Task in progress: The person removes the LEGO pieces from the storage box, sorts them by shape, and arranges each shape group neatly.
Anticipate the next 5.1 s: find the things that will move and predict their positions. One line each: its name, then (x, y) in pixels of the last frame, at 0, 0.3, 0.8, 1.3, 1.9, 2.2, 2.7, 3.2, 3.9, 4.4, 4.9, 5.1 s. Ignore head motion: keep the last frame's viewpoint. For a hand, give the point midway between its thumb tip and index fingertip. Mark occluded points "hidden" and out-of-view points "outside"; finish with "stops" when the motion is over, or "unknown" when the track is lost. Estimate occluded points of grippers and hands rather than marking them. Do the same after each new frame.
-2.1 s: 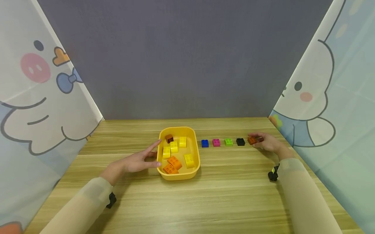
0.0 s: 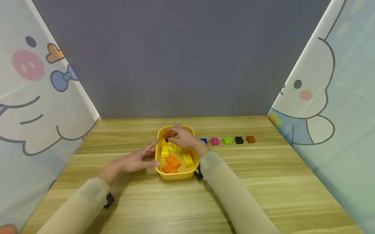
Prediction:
brown square LEGO brick: (168, 138) (168, 138) (168, 140) (169, 141) (170, 140) (169, 142) (169, 141) (167, 138) (185, 137) (215, 135) (251, 128) (259, 130)
right hand: (165, 138) (164, 140) (165, 144) (165, 146) (166, 145) (165, 142) (165, 144) (163, 139) (181, 139) (214, 135) (253, 129) (262, 130)

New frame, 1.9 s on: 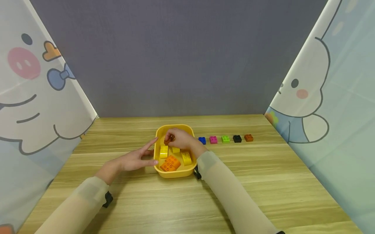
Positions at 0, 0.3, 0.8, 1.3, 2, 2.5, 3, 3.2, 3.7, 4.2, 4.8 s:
brown square LEGO brick: (169, 139) (168, 141) (167, 140) (166, 136) (184, 136) (214, 133) (249, 127) (257, 128) (262, 135) stops
right hand: (165, 144) (164, 141) (163, 143) (162, 138) (180, 138) (213, 134) (251, 127) (260, 128) (265, 134) (266, 137) (268, 132)

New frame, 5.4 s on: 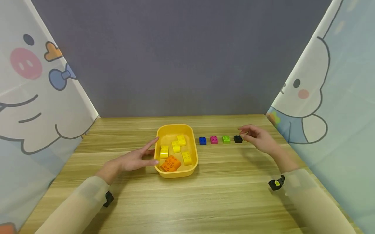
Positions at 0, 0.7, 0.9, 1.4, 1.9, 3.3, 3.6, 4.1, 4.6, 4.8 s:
orange rectangular LEGO brick: (174, 162) (174, 162) (174, 162) (174, 162) (174, 159) (174, 154) (174, 153) (179, 140) (210, 135) (217, 137)
right hand: (242, 134) (190, 148) (177, 154) (170, 162) (170, 162) (169, 158) (169, 157) (176, 142) (208, 136) (216, 139)

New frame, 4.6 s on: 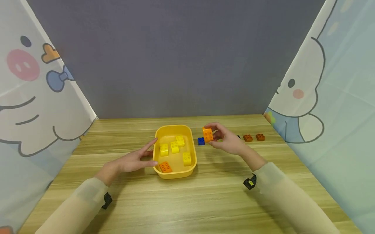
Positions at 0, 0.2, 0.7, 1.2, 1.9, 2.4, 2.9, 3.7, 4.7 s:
orange rectangular LEGO brick: (208, 135) (215, 137) (210, 151) (206, 154) stops
right hand: (207, 137) (215, 140) (209, 153) (204, 156) (204, 156) (205, 154) (199, 146) (165, 155) (165, 165)

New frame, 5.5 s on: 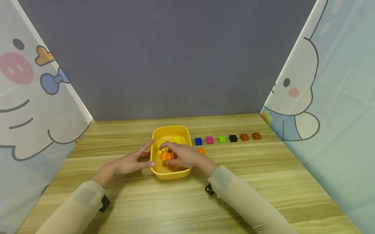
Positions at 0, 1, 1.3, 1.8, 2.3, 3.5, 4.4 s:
orange rectangular LEGO brick: (168, 157) (170, 145) (186, 137) (211, 141) (214, 151) stops
right hand: (161, 160) (167, 147) (183, 140) (211, 144) (214, 152) (214, 155) (203, 145)

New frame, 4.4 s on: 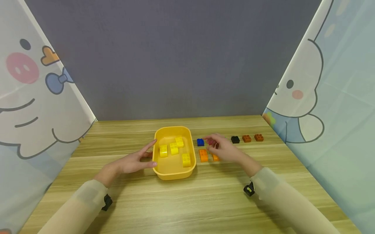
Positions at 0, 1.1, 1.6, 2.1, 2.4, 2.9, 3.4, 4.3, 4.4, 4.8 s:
yellow curved LEGO brick: (173, 148) (173, 148) (171, 152) (172, 153) (172, 152) (170, 151) (171, 146) (171, 142) (172, 138) (185, 135)
right hand: (205, 146) (171, 146) (170, 153) (170, 155) (168, 154) (167, 153) (166, 148) (168, 143) (169, 141) (183, 138)

